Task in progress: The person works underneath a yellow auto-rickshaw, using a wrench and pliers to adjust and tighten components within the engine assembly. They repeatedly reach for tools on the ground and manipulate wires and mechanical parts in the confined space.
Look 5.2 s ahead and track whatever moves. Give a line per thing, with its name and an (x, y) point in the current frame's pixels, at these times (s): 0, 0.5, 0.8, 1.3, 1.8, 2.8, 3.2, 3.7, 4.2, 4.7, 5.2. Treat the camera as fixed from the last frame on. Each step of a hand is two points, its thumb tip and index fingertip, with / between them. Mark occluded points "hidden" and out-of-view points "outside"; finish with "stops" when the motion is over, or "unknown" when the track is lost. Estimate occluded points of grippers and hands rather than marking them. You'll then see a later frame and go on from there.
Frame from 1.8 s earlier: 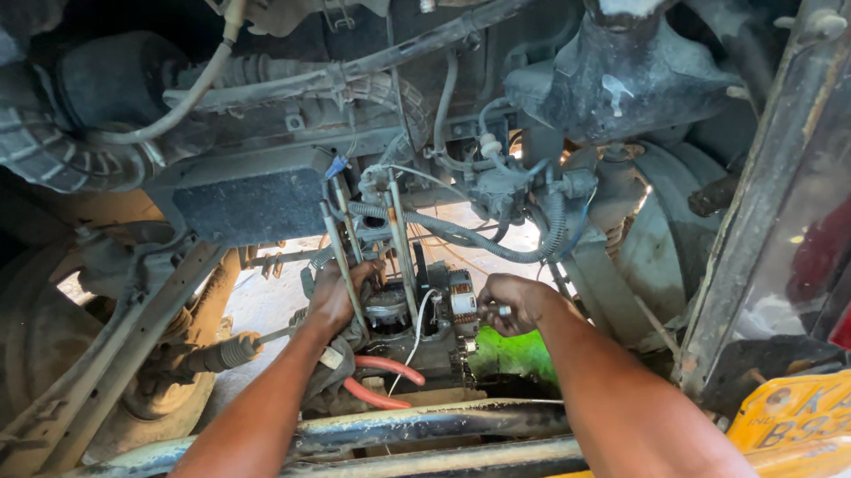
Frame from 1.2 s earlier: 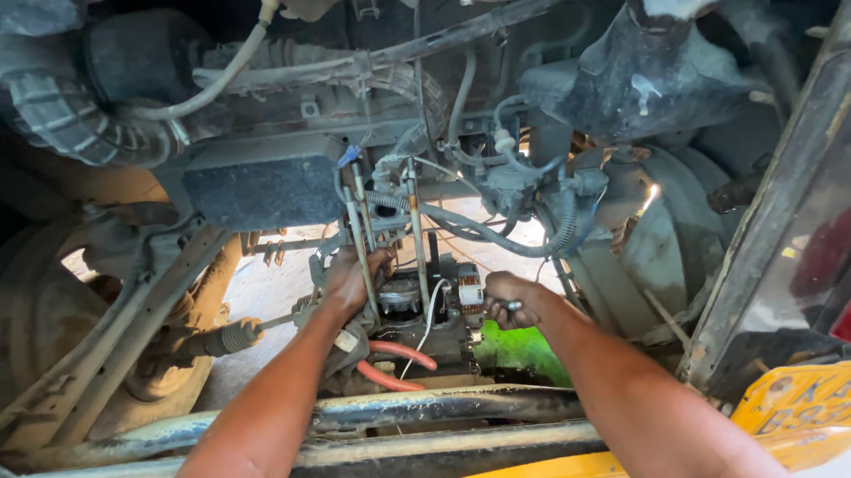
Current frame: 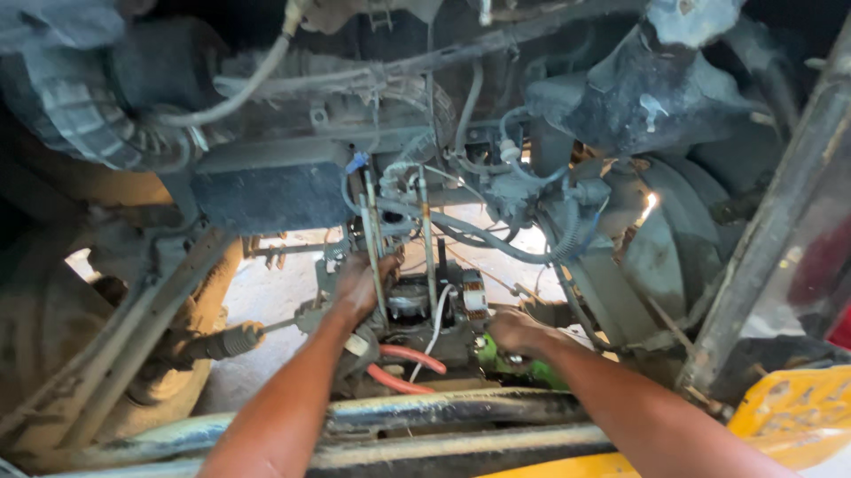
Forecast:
dark grey rag: (356, 356) (356, 356) (356, 356) (356, 356) (356, 356) (356, 356) (356, 356) (407, 406) outside outside outside
L-shaped socket wrench: (511, 356) (508, 350) (501, 350) (488, 349) (498, 299) hidden hidden (500, 305) (550, 400) outside outside
left hand: (395, 258)/(387, 278) (393, 258)/(384, 281) (393, 256)/(388, 278) (396, 255)/(389, 277) (395, 256)/(391, 277) (393, 254)/(391, 275) (395, 252)/(392, 269) (408, 261)/(390, 240) outside outside outside
right hand: (492, 334)/(495, 342) (489, 331)/(497, 345) (494, 363)/(491, 359) (495, 346)/(490, 343) (489, 309)/(488, 305) (487, 302)/(478, 293) (484, 297)/(483, 287) (508, 318)/(508, 289) outside/(595, 467) outside outside

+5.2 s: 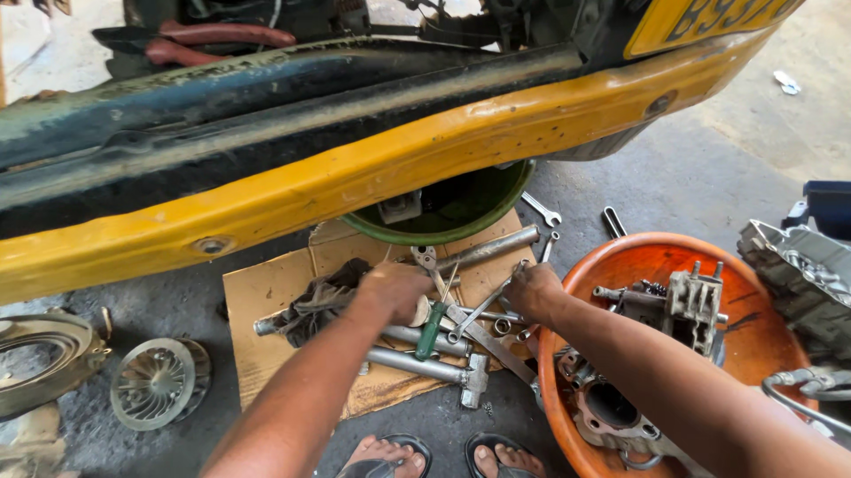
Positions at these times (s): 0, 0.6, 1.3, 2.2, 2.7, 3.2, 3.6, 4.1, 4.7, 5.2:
dark grey rag: (319, 305) (319, 305) (319, 305) (319, 305) (319, 305) (295, 315) (312, 341) hidden hidden hidden
L-shaped socket wrench: (521, 270) hidden hidden (501, 272) (500, 271) (495, 273) (490, 274) (461, 277) (381, 286) outside
long offset ring spanner: (547, 252) (571, 267) (573, 258) (558, 265) (555, 263) (554, 265) (553, 270) (500, 282) (496, 320) (469, 207)
left hand: (408, 310)/(418, 292) (427, 321)/(438, 296) (492, 307)/(497, 301) (411, 288)/(423, 279) (437, 291)/(446, 287) (365, 304)/(383, 266) (328, 307)/(334, 301) (350, 332)/(348, 307) (395, 342)/(401, 306) (247, 204)/(273, 190)
right hand: (518, 305)/(518, 299) (526, 310)/(526, 304) (517, 289)/(519, 282) (516, 291)/(518, 289) (516, 293)/(514, 296) (507, 291)/(506, 289) (497, 295)/(494, 277) (417, 329)/(415, 316) (386, 330)/(388, 306) (256, 13)/(320, 93)

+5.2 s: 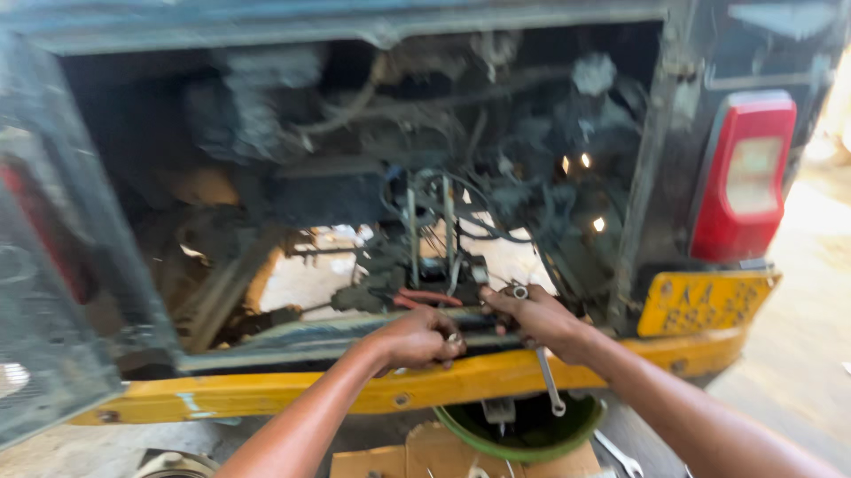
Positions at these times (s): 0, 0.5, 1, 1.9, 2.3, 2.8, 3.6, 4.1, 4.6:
L-shaped socket wrench: (519, 293) (557, 325) (547, 445) hidden hidden hidden hidden outside outside
long offset ring spanner: (548, 374) (607, 381) (607, 439) outside outside hidden hidden hidden outside
left hand: (456, 356)/(460, 354) (536, 364)/(527, 354) (487, 470)/(487, 456) outside outside (494, 467)/(496, 461) outside/(474, 475) (477, 471)/(480, 463) outside/(473, 471)
right hand: (483, 296)/(491, 320) (534, 363)/(532, 350) (560, 463)/(542, 447) outside outside outside outside outside outside

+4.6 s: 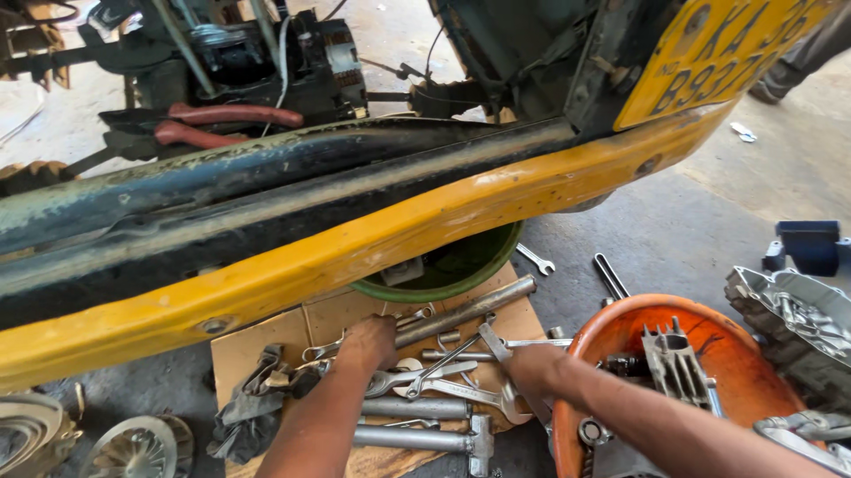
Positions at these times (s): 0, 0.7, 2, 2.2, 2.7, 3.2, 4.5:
green plastic basin: (439, 263) (439, 263) (439, 263) (439, 263) (439, 257) (432, 311) (431, 330)
L-shaped socket wrench: (527, 320) (488, 325) hidden hidden (479, 298) (478, 288) (447, 304)
long offset ring spanner: (543, 344) (559, 311) (539, 282) (542, 306) (565, 299) (572, 299) (535, 307)
long steel pipe: (432, 324) (431, 357) (397, 342) (392, 340) (392, 340) (392, 340) hidden
left hand: (387, 357)/(387, 335) (395, 373)/(393, 351) (341, 351)/(342, 343) (357, 339)/(358, 329) (379, 274)/(385, 287) (389, 356)/(399, 361) (347, 346)/(334, 353)
right hand: (526, 384)/(515, 378) (504, 343)/(501, 333) (471, 333)/(473, 310) (475, 329)/(461, 293) (476, 322)/(479, 295) (485, 305)/(482, 284) (459, 318)/(464, 309)

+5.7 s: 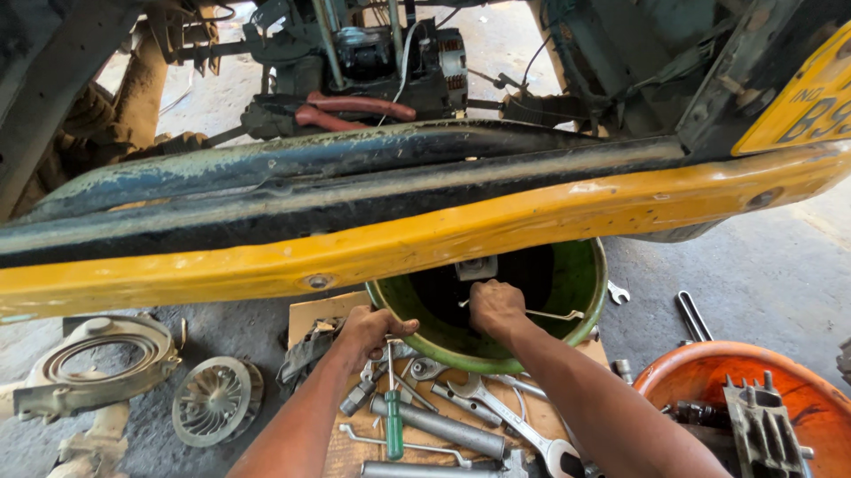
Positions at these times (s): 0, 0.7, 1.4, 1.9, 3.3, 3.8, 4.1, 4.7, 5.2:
dark grey rag: (306, 353) (306, 353) (306, 353) (306, 353) (322, 341) (491, 298) (568, 277) (558, 282) (548, 285)
green plastic basin: (485, 292) (486, 295) (486, 289) (501, 286) (528, 262) stops
L-shaped socket wrench: (465, 304) (463, 307) (470, 304) (514, 295) (589, 264) (592, 267) (596, 278) (591, 272) (569, 269)
long offset ring spanner: (543, 315) (539, 316) (552, 315) hidden (643, 367) (572, 354) (570, 363) (579, 364) (592, 364)
small slim spanner: hidden (479, 282) hidden hidden (562, 270) (553, 265) (548, 260) (538, 248) (517, 252)
left hand: (411, 326)/(404, 332) (418, 327)/(408, 338) (424, 335)/(415, 347) (462, 343)/(443, 364) (330, 363)/(329, 351) (455, 294)/(472, 308) (570, 275)/(570, 299) (549, 253)/(559, 265) (557, 256)/(558, 262)
right hand: (482, 312)/(482, 304) (476, 313)/(480, 306) (479, 319)/(488, 309) (512, 307)/(528, 309) (582, 264)/(592, 276) (569, 270)/(562, 283) (569, 287)/(555, 292) (572, 285)/(569, 288) (562, 288)/(567, 290)

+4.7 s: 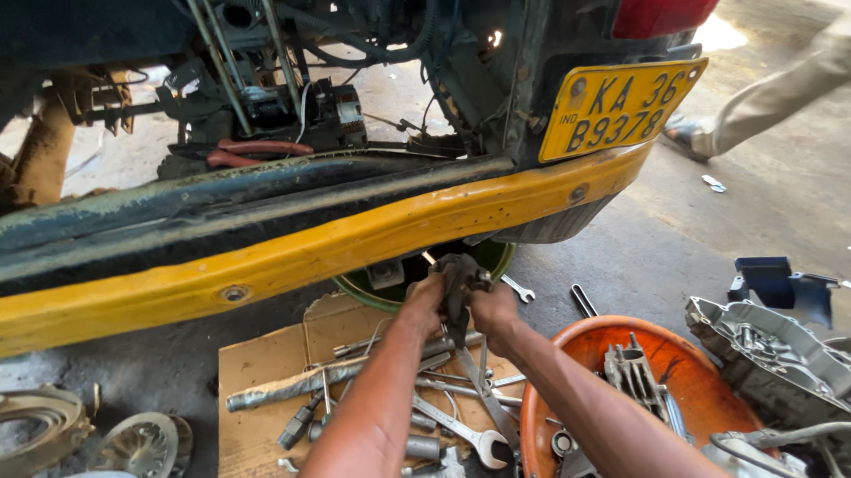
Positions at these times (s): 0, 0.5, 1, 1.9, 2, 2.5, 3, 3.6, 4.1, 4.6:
dark grey rag: (456, 289) (450, 294) (438, 302) (440, 323) (440, 326) (439, 327) (437, 329) (447, 316) (475, 303) (451, 318)
L-shaped socket wrench: (483, 278) (463, 277) (468, 273) (466, 271) (468, 271) (458, 277) (464, 287) (462, 280) (499, 264) (479, 274)
long offset ring spanner: (483, 358) (490, 354) (497, 350) (486, 347) (489, 347) (496, 343) (497, 352) (475, 353) (504, 330) (495, 344)
small slim spanner: (433, 262) (417, 267) (421, 260) (442, 264) (447, 261) (457, 260) (464, 263) (457, 261) (453, 306) (427, 310)
left hand: (449, 267)/(458, 276) (457, 269)/(458, 274) (438, 272)/(437, 288) (449, 299)/(444, 310) (450, 310)/(450, 319) (447, 317)/(443, 332) (453, 317)/(436, 319) (441, 315)/(441, 319) (443, 317)/(448, 323) (416, 310)/(398, 334)
right hand: (469, 291)/(468, 294) (459, 293)/(464, 295) (447, 276)/(453, 287) (444, 276)/(450, 299) (448, 277)/(447, 298) (439, 281)/(444, 305) (445, 292)/(444, 305) (444, 281)/(439, 303) (494, 258)/(489, 271) (462, 283)/(474, 284)

